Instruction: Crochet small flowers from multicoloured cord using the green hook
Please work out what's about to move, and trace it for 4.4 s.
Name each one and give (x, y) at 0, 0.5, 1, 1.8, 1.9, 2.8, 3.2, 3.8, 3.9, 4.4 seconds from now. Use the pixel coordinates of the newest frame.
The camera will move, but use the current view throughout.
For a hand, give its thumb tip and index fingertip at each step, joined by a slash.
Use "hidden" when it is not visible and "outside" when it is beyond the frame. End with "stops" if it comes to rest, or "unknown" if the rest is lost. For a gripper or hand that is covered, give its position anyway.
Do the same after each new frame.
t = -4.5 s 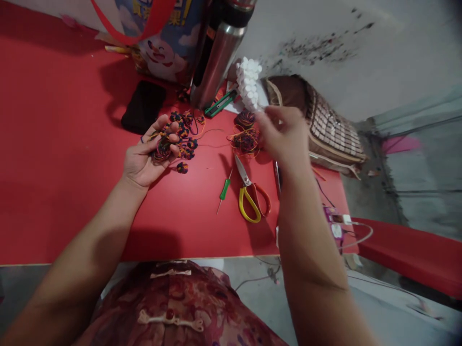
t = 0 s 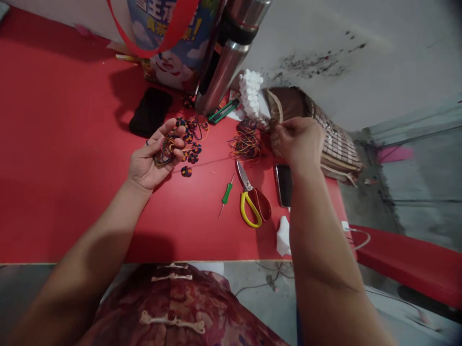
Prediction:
multicoloured cord: (167, 149) (167, 152) (168, 154) (212, 155) (209, 158) (213, 166) (223, 165) (212, 180) (196, 199) (205, 168)
left hand: (170, 133)/(171, 121) (167, 130)/(170, 121) (169, 132)/(172, 123) (159, 132)/(163, 111) (163, 130)/(166, 114) (162, 109)/(179, 105) (245, 176)/(230, 184) (180, 204)/(174, 212) (206, 205)/(194, 215) (152, 216)/(145, 228)
right hand: (270, 126)/(274, 126) (198, 159)/(199, 158) (235, 130)/(228, 124) (288, 124)/(284, 132) unknown

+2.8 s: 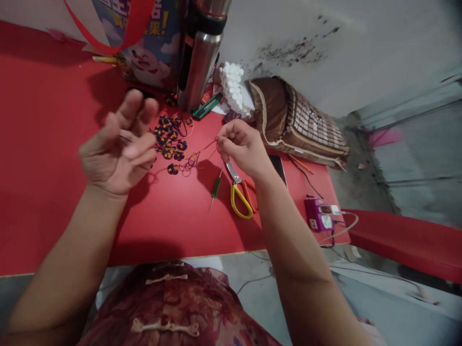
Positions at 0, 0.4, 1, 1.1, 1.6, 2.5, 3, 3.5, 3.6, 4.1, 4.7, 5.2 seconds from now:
multicoloured cord: (193, 160) (204, 158) (190, 173) (172, 193) (188, 164) (181, 170) (178, 158) (195, 145) (196, 157) (179, 171) (178, 172) (192, 174)
left hand: (132, 105)/(144, 98) (219, 165)/(209, 176) (156, 198)/(153, 208) (181, 197)/(172, 209) (132, 215)/(128, 228) (142, 208)/(141, 217) (119, 203)/(122, 189) (128, 202)/(126, 190) (131, 206)/(132, 195) (136, 201)/(136, 194) (137, 203)/(138, 195) (163, 194)/(165, 186)
right hand: (214, 140)/(222, 139) (230, 128)/(230, 128) (227, 128)/(223, 118) (186, 172)/(183, 157) (250, 114)/(253, 123) (220, 132)/(230, 143) (223, 113)/(226, 121) (273, 76)/(267, 88) (262, 92)/(256, 97) (211, 163)/(211, 162) (219, 185)/(222, 187) (266, 241)/(258, 237)

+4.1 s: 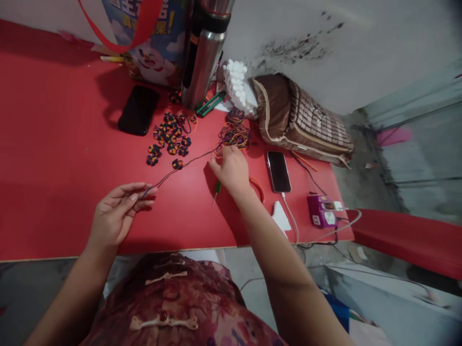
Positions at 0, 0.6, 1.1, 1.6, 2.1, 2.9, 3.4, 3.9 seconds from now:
multicoloured cord: (184, 165) (183, 166) (196, 167) (196, 175) (206, 169) (209, 165) (206, 166) (205, 169)
scissors with yellow and red handles: (251, 185) (251, 185) (251, 185) (241, 179) (249, 184) (242, 181) (260, 174) (255, 182)
left hand: (144, 193)/(143, 186) (144, 194)/(145, 188) (169, 186)/(171, 177) (170, 153)/(174, 156) (198, 174)/(202, 175) (227, 183)/(216, 187) (217, 181)/(209, 185) (218, 184)/(209, 190)
right hand: (215, 158)/(214, 158) (223, 180)/(225, 182) (268, 233)/(260, 230) (237, 193)/(242, 180) (247, 193)/(247, 179) (243, 192)/(241, 174) (255, 184)/(258, 177) (216, 189)/(209, 178)

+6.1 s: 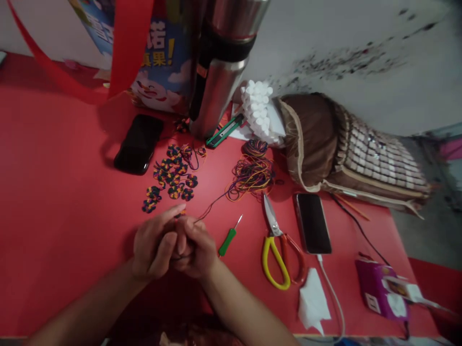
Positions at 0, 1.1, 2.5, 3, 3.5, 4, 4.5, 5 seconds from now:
multicoloured cord: (193, 222) (202, 248) (196, 231) (189, 230) (188, 229) (185, 233) (193, 234) (196, 236)
left hand: (170, 230)/(180, 206) (196, 264)/(218, 244) (191, 228)/(193, 198) (187, 232)/(190, 200) (177, 226)/(183, 199) (175, 223)/(180, 197) (190, 231)/(201, 228) (198, 245)/(208, 253)

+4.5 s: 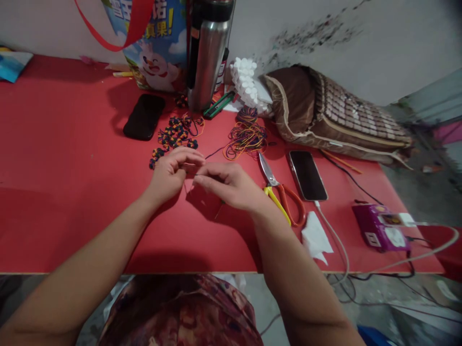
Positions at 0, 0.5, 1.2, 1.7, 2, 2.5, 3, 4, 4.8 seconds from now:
multicoloured cord: (195, 167) (197, 161) (196, 163) (201, 165) (201, 165) (199, 164) (192, 168) (184, 165) (180, 176)
left hand: (193, 173)/(202, 164) (201, 176)/(208, 172) (190, 148)/(193, 146) (204, 159)/(207, 164) (203, 157)/(206, 163) (205, 158)/(206, 164) (183, 141)/(199, 147) (165, 139)/(183, 135) (167, 134)/(172, 132)
right hand: (193, 179)/(197, 189) (209, 147)/(210, 161) (193, 166)/(197, 177) (201, 159)/(211, 171) (203, 158)/(209, 169) (201, 158)/(205, 168) (217, 148)/(215, 150) (188, 174)/(191, 177) (188, 193)/(192, 203)

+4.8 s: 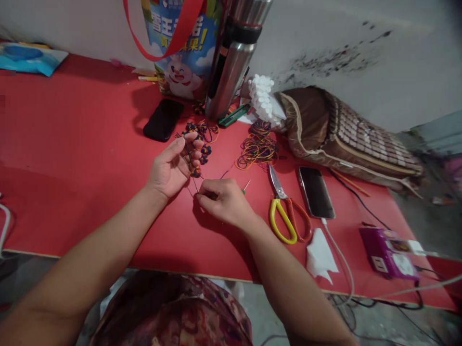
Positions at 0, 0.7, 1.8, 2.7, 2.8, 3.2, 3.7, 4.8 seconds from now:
multicoloured cord: (194, 178) (201, 170) (204, 175) (212, 165) (212, 165) (199, 174) (198, 178) (196, 179)
left hand: (187, 137)/(194, 136) (198, 140)/(202, 155) (209, 146)/(216, 164) (222, 167)/(225, 166) (221, 168)/(225, 166) (213, 159)/(213, 154) (201, 159)/(205, 149) (207, 162)/(211, 154)
right hand: (199, 195)/(202, 205) (209, 169)/(210, 156) (211, 166)/(215, 174) (214, 163)/(214, 169) (214, 164)/(212, 169) (200, 176)/(198, 180) (208, 173)/(206, 190) (187, 187)/(199, 204)

